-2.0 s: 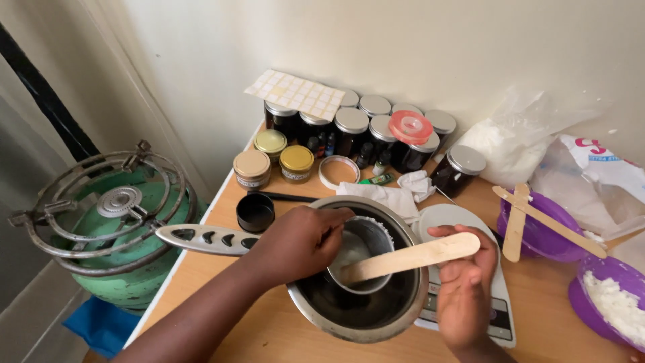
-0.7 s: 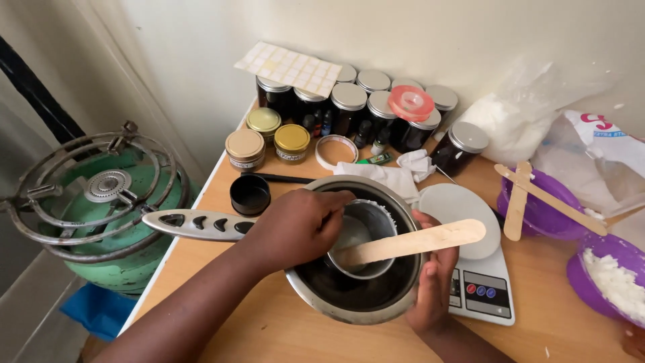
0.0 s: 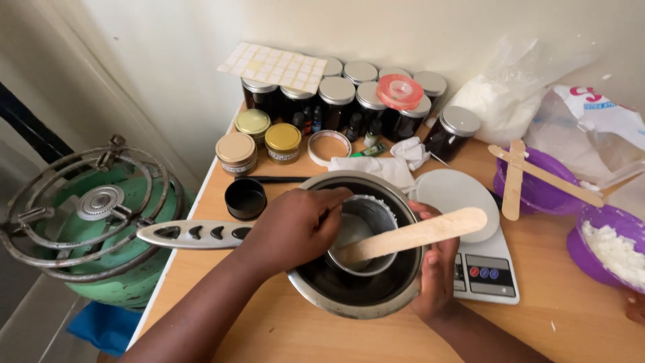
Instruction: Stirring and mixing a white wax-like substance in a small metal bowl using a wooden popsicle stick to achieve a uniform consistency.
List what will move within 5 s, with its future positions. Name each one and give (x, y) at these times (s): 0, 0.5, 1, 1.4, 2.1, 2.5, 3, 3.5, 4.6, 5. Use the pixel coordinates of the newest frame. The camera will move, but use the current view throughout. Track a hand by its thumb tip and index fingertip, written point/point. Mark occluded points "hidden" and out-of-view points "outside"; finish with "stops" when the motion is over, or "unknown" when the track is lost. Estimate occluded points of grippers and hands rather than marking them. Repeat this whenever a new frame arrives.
wooden popsicle stick: (411, 236) (411, 236) (411, 236) (402, 216) (407, 207) (398, 215) (411, 220) (422, 220) (423, 212) (416, 220)
right hand: (432, 256)/(424, 218) (434, 254)/(425, 217) (450, 245)/(429, 207) (404, 207)/(389, 212) (424, 187)/(415, 187) (416, 213)/(403, 205) (419, 227)/(406, 208) (427, 228)/(421, 210) (433, 220)/(427, 203) (422, 228)/(412, 208)

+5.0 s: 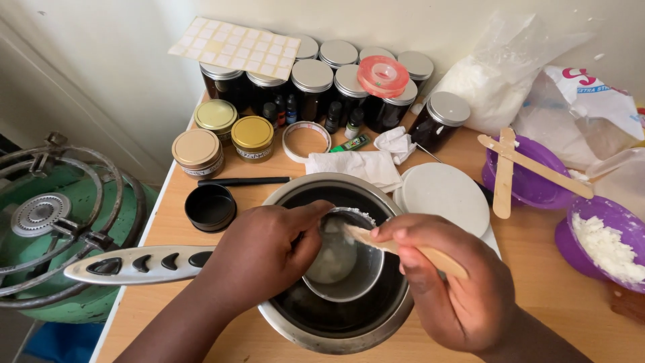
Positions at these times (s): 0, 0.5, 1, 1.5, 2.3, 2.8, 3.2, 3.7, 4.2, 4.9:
wooden popsicle stick: (406, 249) (419, 248) (412, 257) (408, 258) (399, 249) (394, 256) (385, 254) (398, 257) (408, 247) (414, 239)
right hand: (414, 261)/(402, 236) (434, 253)/(428, 233) (425, 270)/(416, 248) (419, 267)/(403, 247) (409, 263)/(389, 238) (408, 277)/(393, 260) (390, 268)/(375, 248) (405, 256)/(387, 240) (423, 249)/(412, 231) (425, 248)/(419, 224)

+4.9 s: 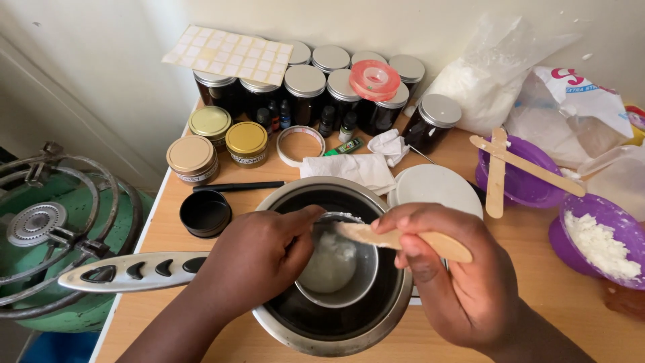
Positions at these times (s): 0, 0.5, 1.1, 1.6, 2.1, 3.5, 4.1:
wooden popsicle stick: (403, 240) (386, 256) (387, 250) (395, 254) (369, 265) (396, 251) (412, 252)
right hand: (413, 249)/(408, 225) (398, 268)/(378, 246) (392, 258)/(373, 238) (403, 263)/(386, 242) (375, 278)/(355, 255) (404, 251)/(387, 232) (421, 261)/(412, 239)

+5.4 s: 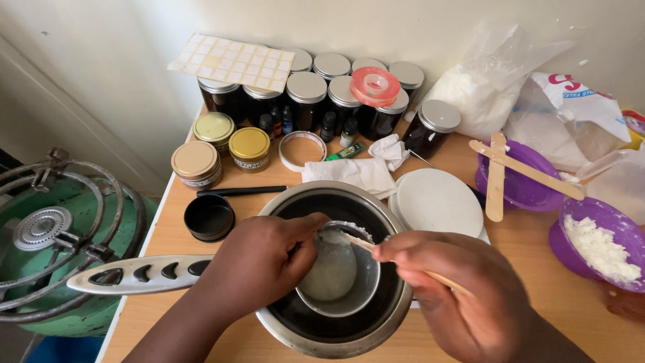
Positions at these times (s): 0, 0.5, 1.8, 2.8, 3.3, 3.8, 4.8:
wooden popsicle stick: (407, 263) (410, 254) (429, 276) (389, 240) (372, 256) (380, 267) (363, 262)
right hand: (409, 274)/(392, 257) (420, 264)/(409, 243) (441, 284)/(428, 264) (394, 239)/(382, 223) (377, 267)/(359, 249) (384, 264)/(362, 254) (369, 264)/(348, 248)

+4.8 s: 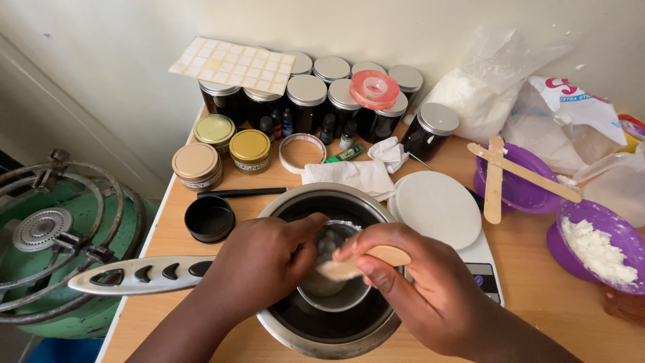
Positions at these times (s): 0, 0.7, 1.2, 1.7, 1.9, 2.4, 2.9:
wooden popsicle stick: (364, 263) (399, 225) (451, 200) (454, 211) (415, 223) (445, 196) (490, 211)
right hand: (370, 265)/(349, 249) (422, 206)/(416, 199) (483, 171)/(488, 162) (496, 177)/(491, 163) (432, 206)/(449, 203) (484, 160)/(481, 160) (544, 183)/(528, 171)

